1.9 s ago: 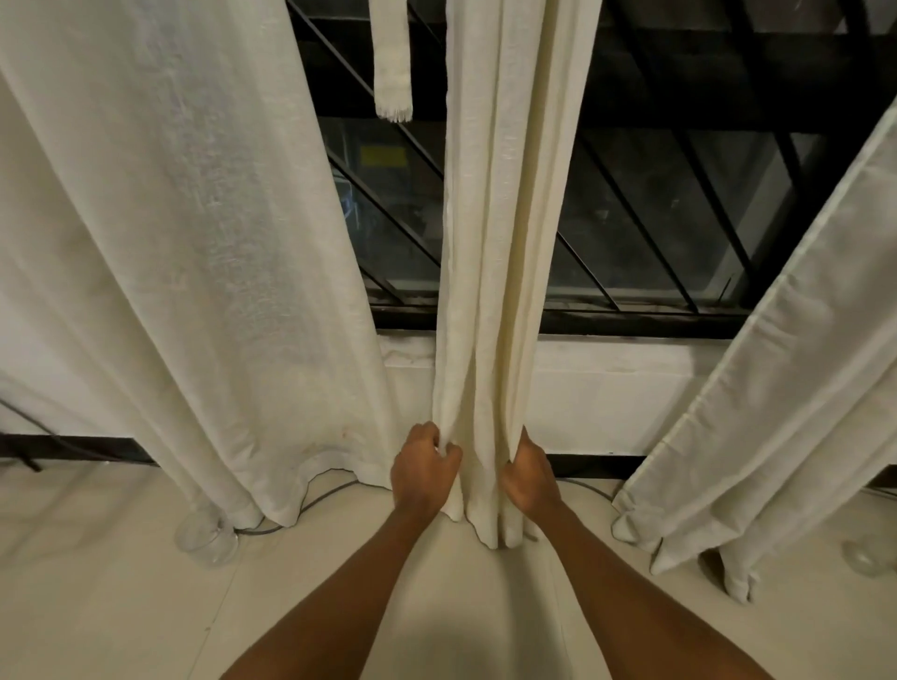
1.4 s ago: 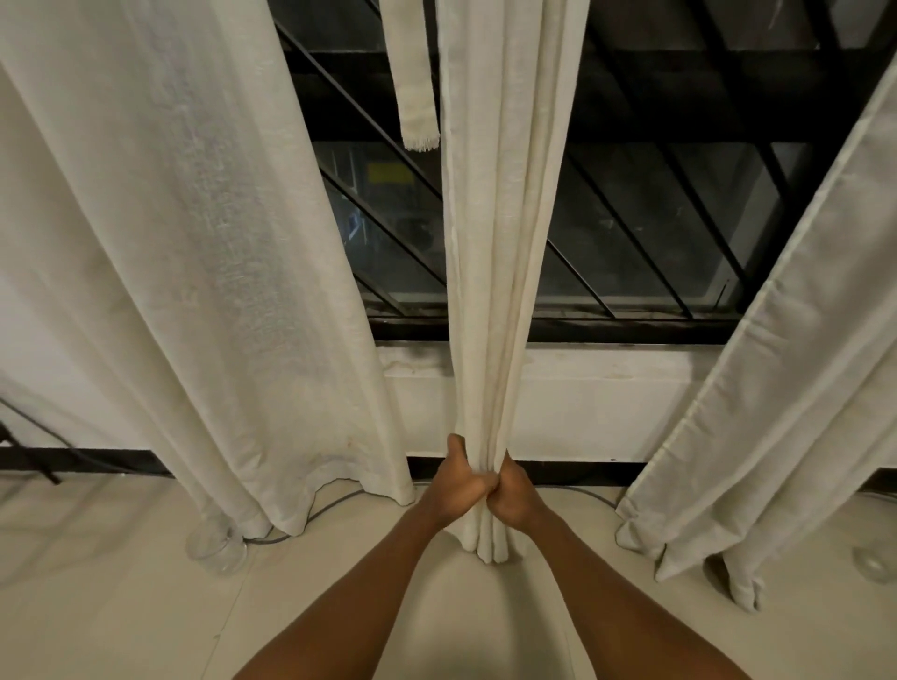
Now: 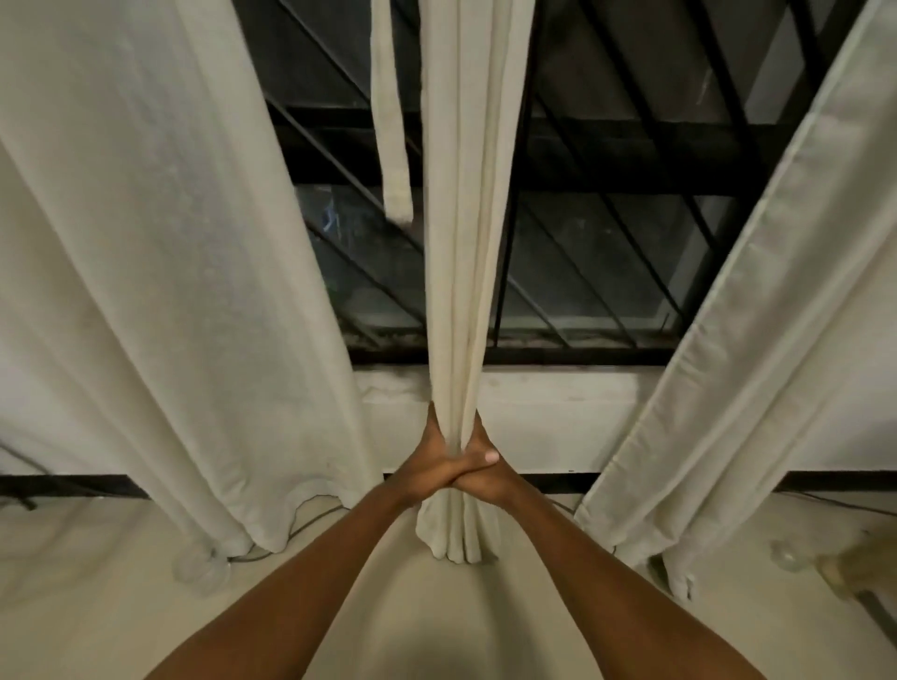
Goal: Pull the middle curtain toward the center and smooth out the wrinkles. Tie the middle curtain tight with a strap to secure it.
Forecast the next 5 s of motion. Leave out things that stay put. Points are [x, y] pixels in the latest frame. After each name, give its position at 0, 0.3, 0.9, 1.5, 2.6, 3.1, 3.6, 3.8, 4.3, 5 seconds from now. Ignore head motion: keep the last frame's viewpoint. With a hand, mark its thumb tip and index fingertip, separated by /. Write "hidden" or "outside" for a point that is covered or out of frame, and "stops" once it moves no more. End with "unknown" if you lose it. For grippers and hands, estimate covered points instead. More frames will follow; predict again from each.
cream pleated curtain: [465, 231] outside hidden hidden hidden hidden hidden hidden hidden hidden
cream fabric strap: [388, 105] [388, 105] [388, 105] [374, 148] [383, 169] [515, 177] [487, 129] [467, 133] [438, 144] [484, 128]
left hand: [503, 447]/[462, 390] [539, 193]/[449, 136] unknown
right hand: [428, 436]/[460, 393] [451, 221]/[507, 152] unknown

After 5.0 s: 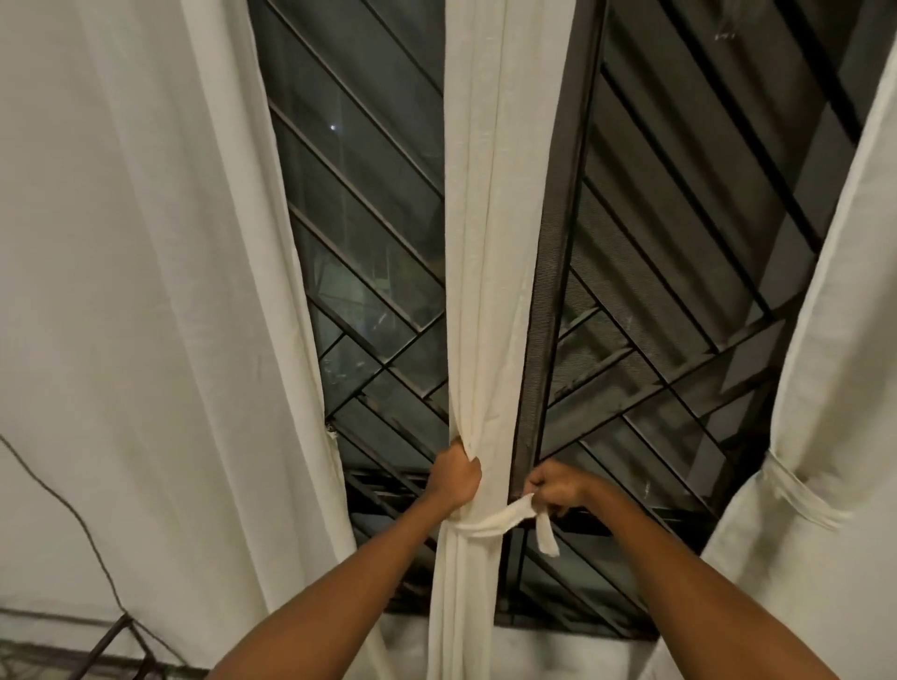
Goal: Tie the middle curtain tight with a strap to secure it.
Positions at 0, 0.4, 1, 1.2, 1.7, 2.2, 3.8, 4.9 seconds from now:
cream pleated curtain: [488, 308] [487, 311] [493, 312] [489, 301] [503, 299] [506, 291] hidden [546, 136]
cream fabric strap: [502, 520] [515, 492] [478, 525] [477, 523] [490, 539] [489, 535] hidden hidden
left hand: [472, 455]/[472, 444] [468, 466]/[480, 450] [456, 443]/[472, 461] [466, 461]/[466, 462] [474, 480]/[478, 501] [466, 480]/[482, 497] unknown
right hand: [548, 510]/[534, 511] [567, 459]/[567, 453] [480, 419]/[475, 415] [472, 422]/[467, 420] [507, 464]/[501, 463] [502, 426]/[495, 441] unknown

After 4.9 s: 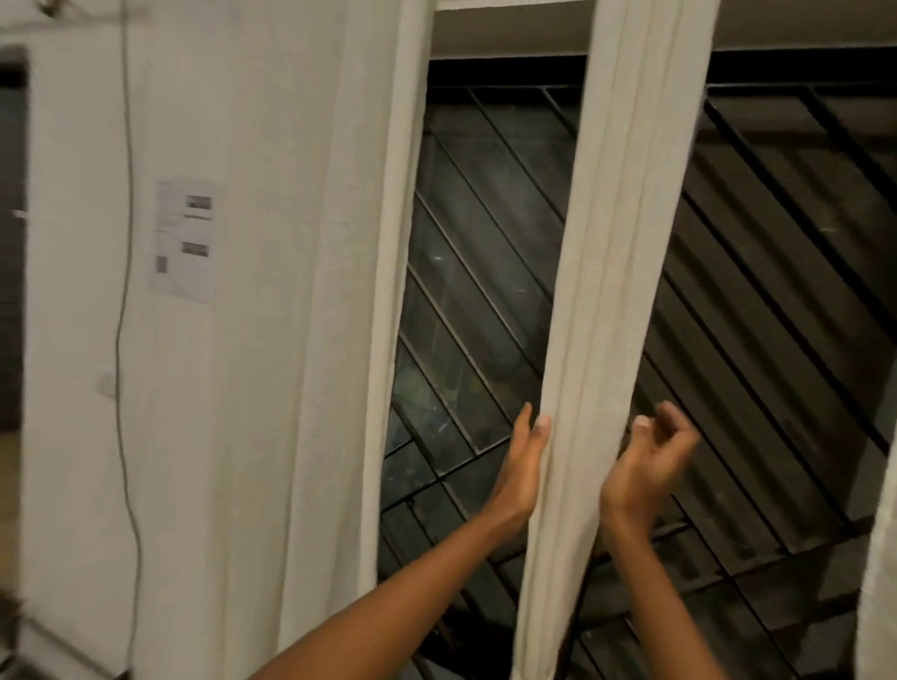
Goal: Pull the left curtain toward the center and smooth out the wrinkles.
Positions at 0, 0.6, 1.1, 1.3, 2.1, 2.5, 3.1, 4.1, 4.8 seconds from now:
cream pleated curtain: [600, 329] [384, 68] stops
cream eyelet curtain: [308, 336] [303, 306] [314, 222] [325, 196] [339, 176] [367, 174] [403, 159] [343, 167] [365, 177]
left hand: [550, 412]/[535, 401] [284, 331]/[288, 320] [237, 171]/[221, 154] [225, 131]/[220, 119] [237, 97]/[232, 116] [319, 69]/[330, 79] [388, 47]/[405, 69] [282, 31]/[294, 30] [325, 20]/outside
right hand: [633, 430]/[652, 413] [357, 341]/[370, 317] [345, 179]/[394, 166] [359, 161]/[394, 146] [395, 119]/[392, 126] [392, 111]/[385, 79] [366, 92]/[383, 70] [332, 64]/[331, 42] [325, 27]/[329, 0]

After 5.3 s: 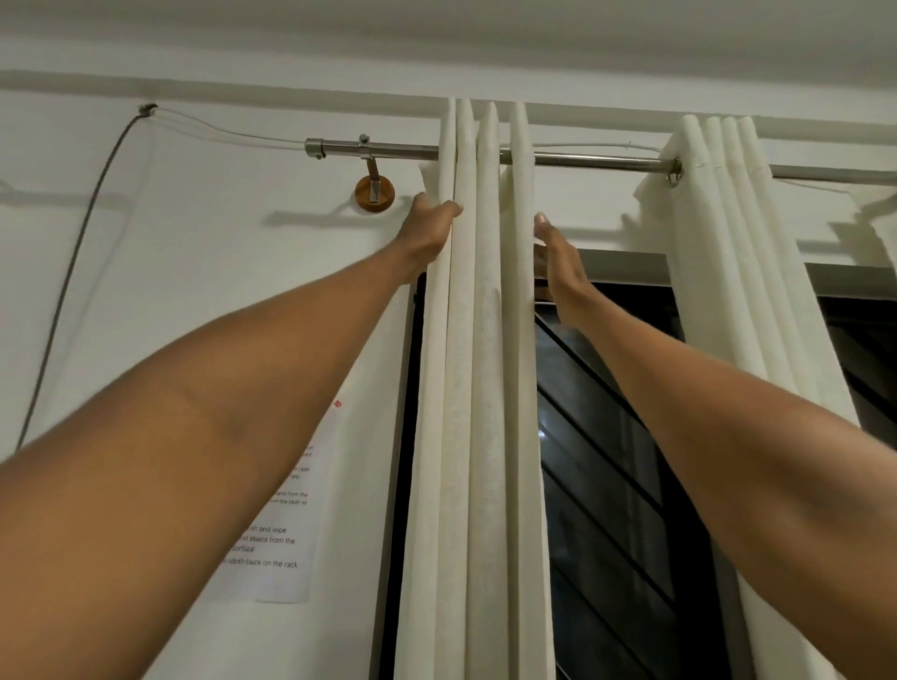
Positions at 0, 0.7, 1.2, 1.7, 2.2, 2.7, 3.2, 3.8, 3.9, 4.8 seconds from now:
cream eyelet curtain: [479, 393] [464, 380] [479, 426] [475, 526] [468, 562] [466, 496] [455, 641] outside outside outside
left hand: [459, 210]/[446, 202] [458, 235]/[455, 225] [488, 249]/[470, 243] [444, 291]/[441, 241] [433, 296]/[434, 291] [434, 275]/[443, 275] [425, 349]/[439, 360] [423, 472]/[436, 478] [423, 485]/[433, 495] outside
right hand: [534, 215]/[523, 227] [483, 182]/[476, 201] [483, 267]/[481, 262] [480, 306]/[484, 267] [421, 343]/[429, 348] [431, 389]/[427, 397] [426, 465]/[422, 472] [434, 613]/[430, 602] [426, 646]/[421, 639] outside

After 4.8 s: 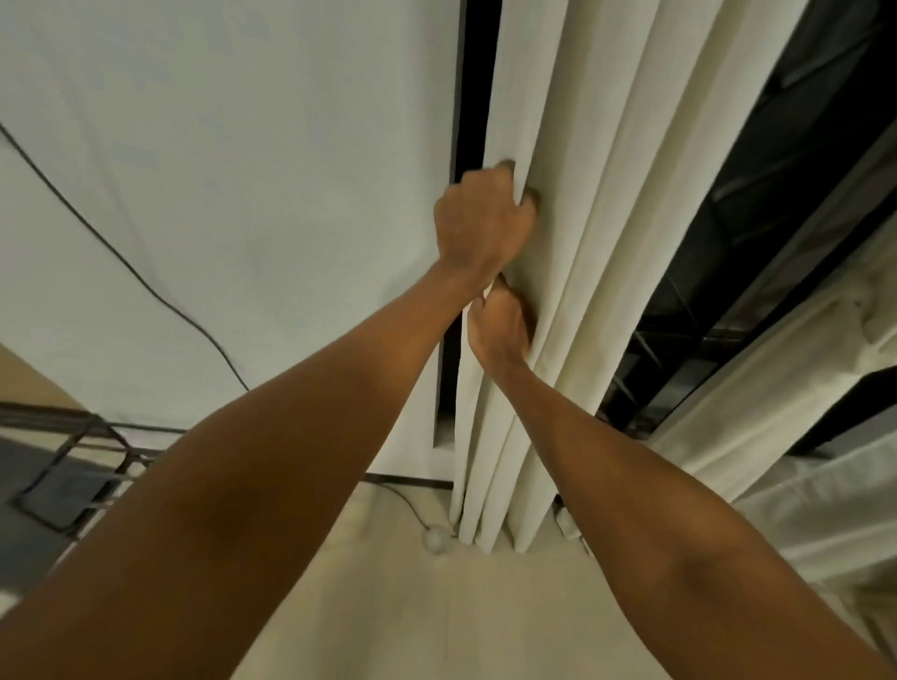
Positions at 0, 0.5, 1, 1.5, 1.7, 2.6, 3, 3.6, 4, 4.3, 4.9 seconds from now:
cream eyelet curtain: [589, 238] [550, 346] [524, 436] [516, 472] [520, 451] outside hidden hidden hidden hidden outside
left hand: [522, 187]/[510, 204] [500, 352]/[490, 346] [469, 467]/[463, 462] [456, 494]/[446, 496] [461, 492]/[448, 497] [560, 101]/[489, 148] unknown
right hand: [481, 295]/[481, 294] [460, 422]/[461, 429] [456, 482]/[461, 479] [450, 508]/[455, 501] [452, 508]/[457, 501] [506, 251]/[517, 259] unknown

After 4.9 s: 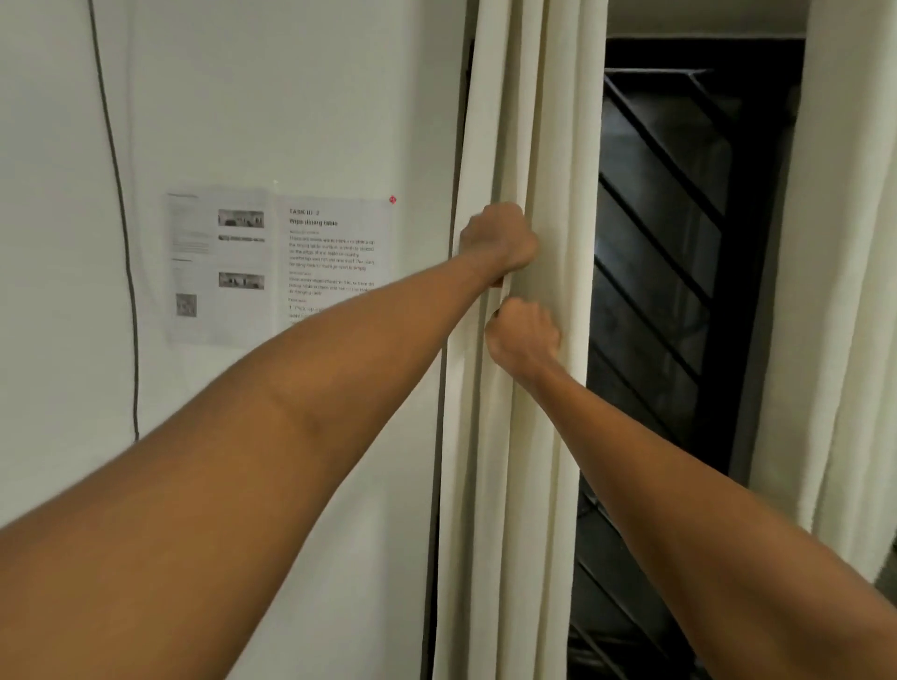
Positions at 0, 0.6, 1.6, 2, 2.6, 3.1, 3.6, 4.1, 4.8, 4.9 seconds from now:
cream eyelet curtain: [519, 351] [519, 512] outside outside [526, 649] [522, 299] [531, 192] [536, 179] [538, 186] [538, 191]
left hand: [513, 238]/[517, 247] [475, 501]/[481, 505] outside outside outside [505, 306]/[482, 311] outside outside outside outside
right hand: [504, 317]/[503, 327] [472, 554]/[469, 565] outside outside outside [462, 397]/[479, 419] [548, 56]/[550, 60] [575, 18]/[576, 20] [574, 102]/[562, 104] [570, 112]/[558, 114]

